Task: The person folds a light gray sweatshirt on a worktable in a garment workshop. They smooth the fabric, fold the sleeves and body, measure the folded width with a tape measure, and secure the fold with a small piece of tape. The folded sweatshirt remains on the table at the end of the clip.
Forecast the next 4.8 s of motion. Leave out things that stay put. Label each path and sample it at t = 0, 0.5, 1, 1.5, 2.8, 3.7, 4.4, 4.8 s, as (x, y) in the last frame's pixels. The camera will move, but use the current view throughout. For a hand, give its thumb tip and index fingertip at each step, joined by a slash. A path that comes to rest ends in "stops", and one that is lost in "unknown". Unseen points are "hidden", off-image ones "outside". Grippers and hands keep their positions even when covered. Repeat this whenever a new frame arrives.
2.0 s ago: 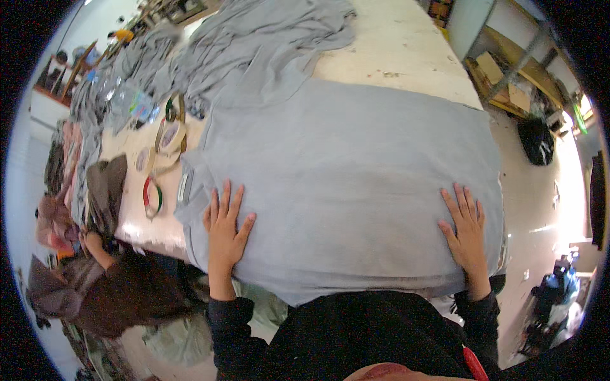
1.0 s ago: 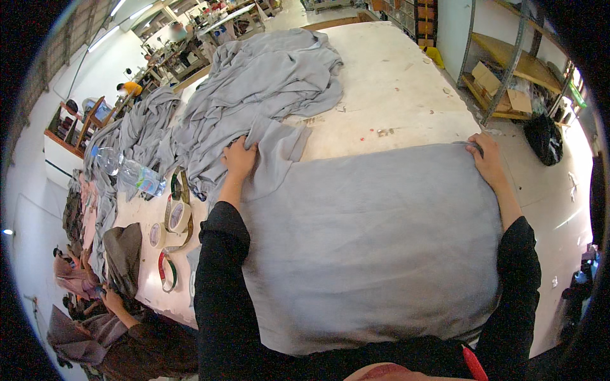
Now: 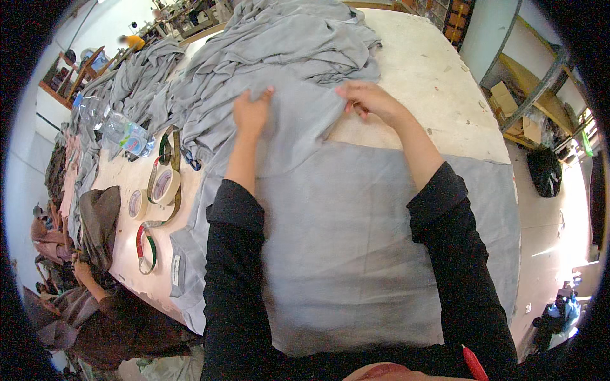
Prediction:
light gray shirt: (338, 233) (336, 233) (323, 238) (323, 238) (335, 232) (340, 232) (344, 227) (350, 243)
left hand: (274, 89)/(253, 92) (245, 74)/(228, 81) (273, 103)/(260, 82) (258, 134)/(251, 114) (225, 262)/(209, 257) (263, 273)/(239, 245) (267, 264)/(245, 231) (258, 268)/(238, 238)
right hand: (333, 89)/(339, 102) (326, 83)/(333, 68) (292, 146)/(302, 116) (300, 136)/(309, 109) (486, 279)/(497, 256) (484, 271)/(495, 248) (485, 261)/(496, 237) (506, 257)/(515, 237)

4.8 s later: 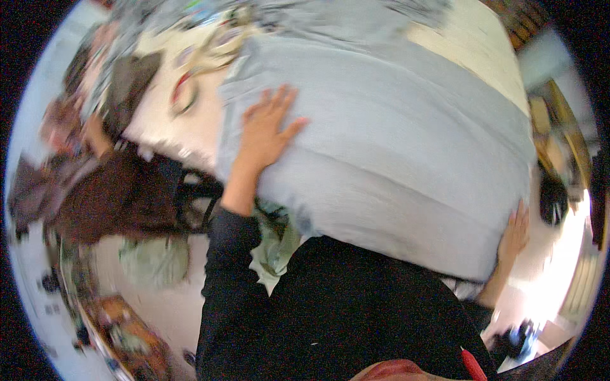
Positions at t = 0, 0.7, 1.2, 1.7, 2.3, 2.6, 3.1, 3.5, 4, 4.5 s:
light gray shirt: (381, 143) (416, 165) (412, 162) (393, 157) (386, 145) (396, 152) (381, 140) (385, 139) (381, 143) (393, 144)
left hand: (302, 123)/(292, 91) (280, 113)/(277, 85) (277, 123)/(273, 95) (268, 152)/(262, 130) (265, 155)/(258, 139) (269, 151)/(264, 133) (265, 149)/(254, 129) (260, 109)/(248, 112) (258, 110)/(246, 113) (240, 109)/(230, 118)
right hand: (512, 214)/(522, 203) (500, 272)/(498, 274) (494, 288)/(495, 290) (535, 190)/(536, 186) (526, 134)/(525, 136) (520, 203)/(517, 208) (529, 199)/(524, 196) (525, 202)/(522, 204) (526, 202)/(524, 205) (517, 200)/(515, 201)

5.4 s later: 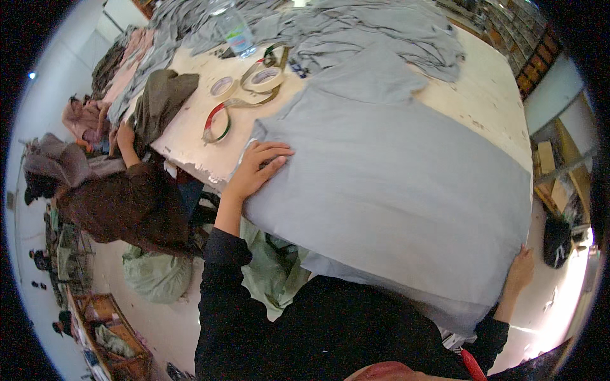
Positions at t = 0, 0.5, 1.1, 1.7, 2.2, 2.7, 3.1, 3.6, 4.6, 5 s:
light gray shirt: (391, 195) (355, 160) (330, 156) (333, 146) (329, 147) (327, 148) (324, 149) (325, 147) (369, 172) (388, 188)
left hand: (284, 164)/(289, 152) (291, 172)/(292, 152) (293, 175)/(292, 151) (287, 168)/(287, 159) (287, 171)/(283, 152) (288, 172)/(285, 155) (287, 172)/(287, 162) (283, 165)/(283, 157) (261, 147)/(260, 137) (313, 186)/(306, 152)
right hand: (523, 248)/(526, 252) (344, 158)/(352, 152) (327, 158)/(335, 157) (309, 189)/(302, 158) (314, 163)/(302, 160) (309, 157)/(305, 155) (308, 162)/(306, 158) (319, 182)/(301, 170) (374, 259)/(364, 223) (493, 257)/(508, 241)

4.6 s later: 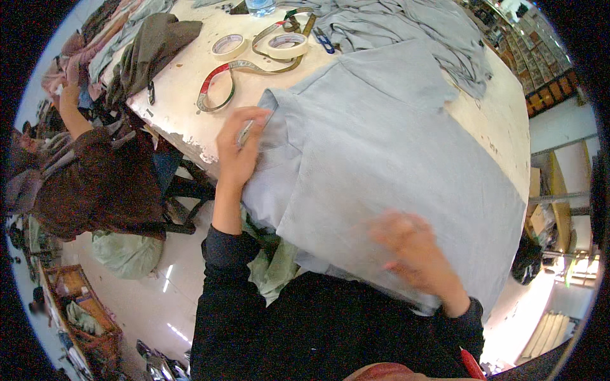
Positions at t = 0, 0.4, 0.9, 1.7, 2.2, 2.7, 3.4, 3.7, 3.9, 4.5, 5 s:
light gray shirt: (396, 181) (399, 192) (398, 187) (410, 252) (420, 209) (412, 211) (415, 207) (467, 132) (453, 138) (430, 197) (454, 176)
left hand: (272, 126)/(273, 114) (324, 180)/(322, 140) (259, 226)/(241, 190) (158, 269)/(167, 242) (301, 35)/(317, 41) (375, 106)/(406, 110) (391, 82)/(401, 74) outside (363, 93)/(407, 87) (299, 149)/(294, 151) (369, 101)/(351, 89)
right hand: (383, 270)/(377, 231) (479, 274)/(494, 261) (443, 321)/(465, 302) (453, 347)/(457, 332) (515, 250)/(518, 244) (497, 246)/(503, 241) (507, 228)/(509, 229) (554, 238)/(567, 228) (545, 260)/(553, 244) (492, 262)/(494, 253) (441, 197)/(453, 180)

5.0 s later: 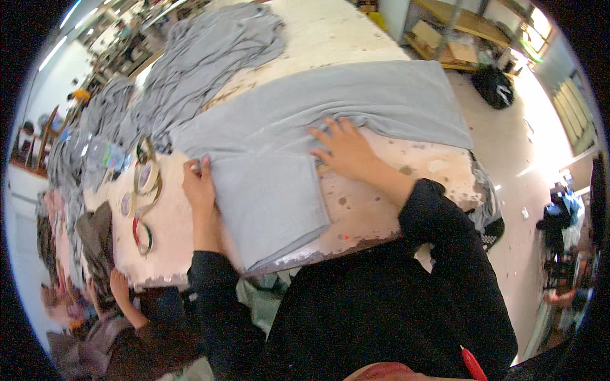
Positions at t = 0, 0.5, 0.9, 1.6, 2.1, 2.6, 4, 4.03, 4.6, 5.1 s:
light gray shirt: (315, 124) (292, 145) (293, 141) (287, 145) (294, 142) (302, 131) (302, 154) (304, 149) (304, 153) (304, 155)
left hand: (208, 158)/(196, 162) (218, 186)/(197, 175) (204, 183)/(194, 177) (201, 188)/(188, 182) (206, 180)/(199, 173) (195, 180)/(184, 167) (264, 245)/(245, 222) (257, 239)/(239, 216) (221, 133)/(220, 127) (227, 198)/(201, 187)
right hand: (316, 151)/(313, 129) (337, 202)/(316, 203) (334, 216)/(312, 218) (342, 243)/(311, 231) (320, 227)/(303, 223) (311, 90)/(308, 82) (327, 139)/(335, 137) (327, 128)/(336, 129) (298, 68)/(296, 56) (347, 173)/(329, 146)

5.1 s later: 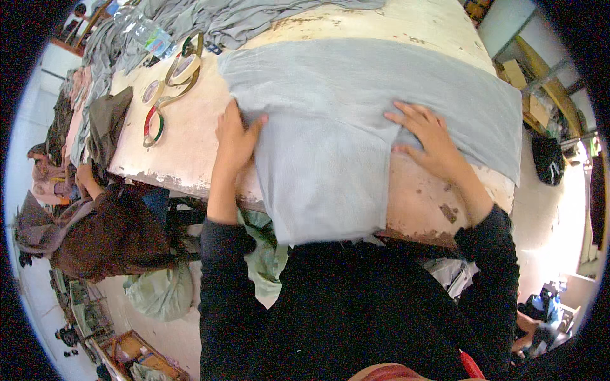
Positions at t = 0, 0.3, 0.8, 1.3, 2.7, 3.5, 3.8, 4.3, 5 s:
light gray shirt: (362, 110) (380, 90) (364, 92) (350, 97) (365, 115) (359, 95) (362, 76) (366, 76) (357, 80)
left hand: (260, 118)/(237, 97) (266, 115)/(246, 96) (284, 188)/(285, 175) (284, 202)/(277, 178) (250, 209)/(249, 212) (224, 156)/(233, 154) (271, 79)/(257, 61) (283, 76)/(272, 59) (297, 82)/(285, 65)
right hand: (397, 151)/(392, 114) (391, 158)/(381, 133) (356, 181)/(353, 164) (341, 187)/(341, 168) (370, 223)/(363, 211) (382, 143)/(374, 133) (395, 89)/(397, 68) (403, 90)/(417, 81) (404, 93)/(415, 83)

